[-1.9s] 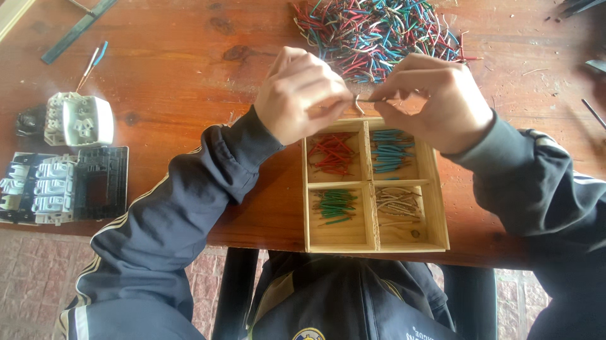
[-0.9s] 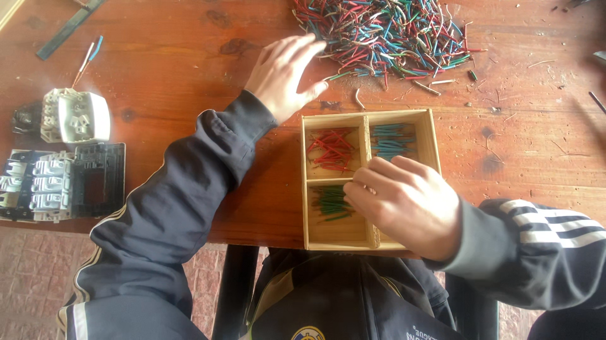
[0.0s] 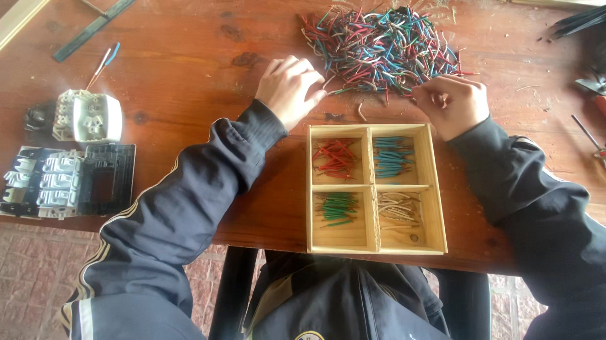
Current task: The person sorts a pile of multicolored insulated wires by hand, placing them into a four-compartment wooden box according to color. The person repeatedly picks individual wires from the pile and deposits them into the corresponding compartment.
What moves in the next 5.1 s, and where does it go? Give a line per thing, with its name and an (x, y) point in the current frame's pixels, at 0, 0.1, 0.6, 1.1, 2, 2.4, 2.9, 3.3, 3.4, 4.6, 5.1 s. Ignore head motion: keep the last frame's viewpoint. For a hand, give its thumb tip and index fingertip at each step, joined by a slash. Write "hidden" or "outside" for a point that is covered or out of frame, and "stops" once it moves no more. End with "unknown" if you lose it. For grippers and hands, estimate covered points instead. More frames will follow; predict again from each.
white wire: (329, 81) (329, 82) (354, 82) (419, 203) hidden hidden hidden hidden hidden hidden hidden
green wire: hidden hidden hidden hidden hidden hidden hidden hidden hidden (401, 90) (391, 104)
left hand: (326, 91)/(320, 82) (323, 90)/(317, 90) (336, 82)/(333, 86) (404, 202)/(397, 203) (356, 98)/(342, 103) (333, 103)/(336, 93) (331, 102)/(331, 95) (330, 103)/(331, 95) (329, 103)/(331, 94) (331, 105)/(332, 99) (332, 107)/(332, 101)
right hand: (417, 88)/(421, 97) (414, 89)/(419, 100) (413, 90)/(417, 99) (411, 90)/(415, 100) (416, 87)/(417, 95) (413, 95)/(411, 88) (415, 97)/(414, 97) (408, 96)/(407, 94) (407, 96)/(404, 93) (412, 91)/(414, 92) (399, 105)/(399, 104)

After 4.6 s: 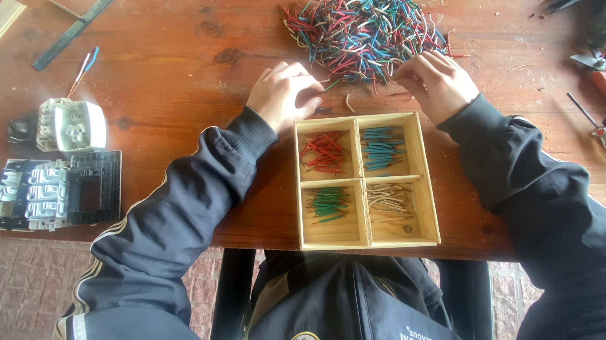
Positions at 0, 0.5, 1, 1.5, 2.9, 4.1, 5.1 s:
green wire: (390, 78) (376, 94) (316, 198) (318, 199) hidden hidden hidden
white wire: (323, 81) (320, 83) (317, 84) (317, 83) (312, 85) (319, 82) (342, 112)
left hand: (319, 98)/(319, 92) (320, 100)/(319, 94) (315, 94)/(312, 98) (314, 91)/(311, 97) (309, 72)/(306, 82) (318, 98)/(316, 83) (335, 106)/(330, 112)
right hand: (401, 79)/(403, 79) (385, 94)/(385, 93) (330, 188)/(340, 201) (334, 193)/(347, 207) (330, 193)/(341, 199) (375, 109)/(389, 113) (355, 109)/(358, 110)

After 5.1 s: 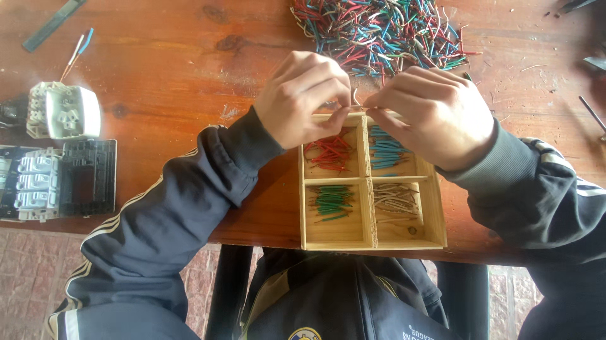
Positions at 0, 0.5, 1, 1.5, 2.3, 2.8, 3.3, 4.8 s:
white wire: (358, 107) (371, 158) (382, 198) hidden hidden hidden hidden hidden
red wire: hidden hidden hidden hidden hidden (405, 72) (340, 163) hidden
left hand: (346, 100)/(342, 105) (358, 126)/(352, 105) (348, 94)/(342, 97) (338, 84)/(333, 89) (333, 99)/(331, 94) (333, 99)/(333, 93) (330, 99)/(332, 93) (323, 93)/(340, 72)
right hand: (367, 104)/(370, 105) (406, 137)/(408, 140) (431, 184)/(411, 182) (429, 156)/(430, 155) (396, 87)/(398, 83) (418, 75)/(404, 67) (364, 163)/(353, 170) (391, 67)/(390, 57)

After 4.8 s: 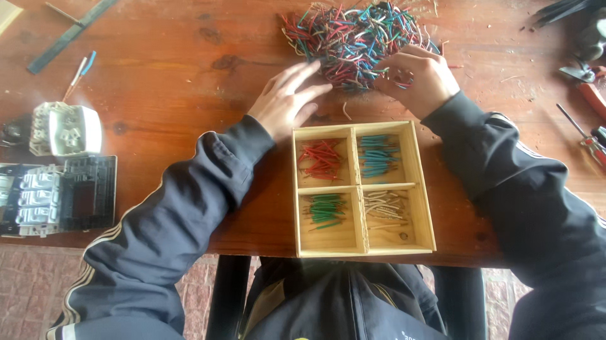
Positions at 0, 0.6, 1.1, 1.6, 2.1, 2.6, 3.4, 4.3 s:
white wire: (381, 72) (387, 79) (381, 138) (375, 205) hidden hidden hidden hidden
left hand: (314, 107)/(330, 87) (313, 107)/(332, 73) (314, 109)/(329, 73) (315, 110)/(324, 70) (317, 110)/(326, 84) (317, 110)/(325, 91) stops
right hand: (377, 82)/(376, 72) (372, 81)/(373, 82) (393, 153)/(383, 152) (401, 193)/(388, 194) (442, 93)/(443, 84) (427, 93)/(418, 101) (398, 179)/(394, 184) (426, 110)/(428, 112)

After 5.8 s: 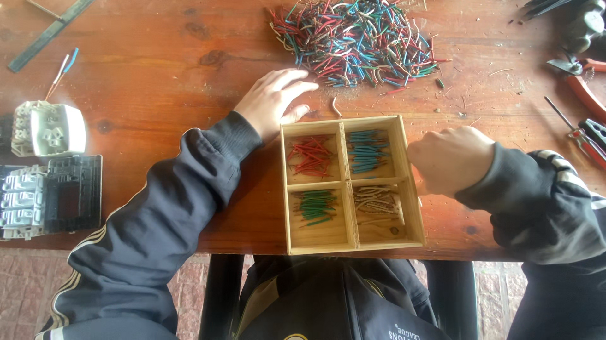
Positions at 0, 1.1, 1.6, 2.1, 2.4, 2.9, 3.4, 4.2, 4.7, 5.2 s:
white wire: hidden hidden hidden hidden hidden hidden (432, 28) (383, 177) (377, 188) (375, 189)
right hand: (406, 186)/(429, 166) (396, 200)/(397, 198) (383, 217)/(386, 218) (430, 66)/(433, 73) (415, 76)/(416, 72) (418, 74)/(415, 74) (450, 30)/(447, 34) (408, 176)/(398, 174) (395, 194)/(394, 196) (428, 196)/(412, 202)

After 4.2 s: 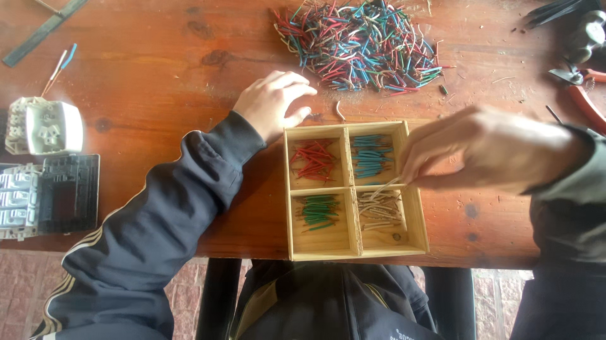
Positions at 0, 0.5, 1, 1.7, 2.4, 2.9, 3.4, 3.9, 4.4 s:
white wire: (386, 186) (379, 196) (376, 197) (375, 201) hidden hidden hidden hidden hidden
blue wire: hidden hidden hidden hidden (301, 54) (298, 47) (375, 139) (377, 142) hidden
left hand: (307, 110)/(313, 93) (308, 111)/(313, 93) (308, 110)/(314, 93) (307, 110)/(313, 93) (300, 68)/(292, 68) (277, 56)/(273, 56) (349, 124)/(344, 129) (355, 139)/(348, 142) (363, 132)/(372, 108)
right hand: (412, 186)/(401, 183) (397, 203)/(396, 204) (429, 205)/(413, 211) (411, 215)/(415, 221) (408, 84)/(431, 106) (417, 90)/(424, 106) (412, 97)/(417, 108) (410, 101)/(415, 110) (409, 101)/(415, 111)

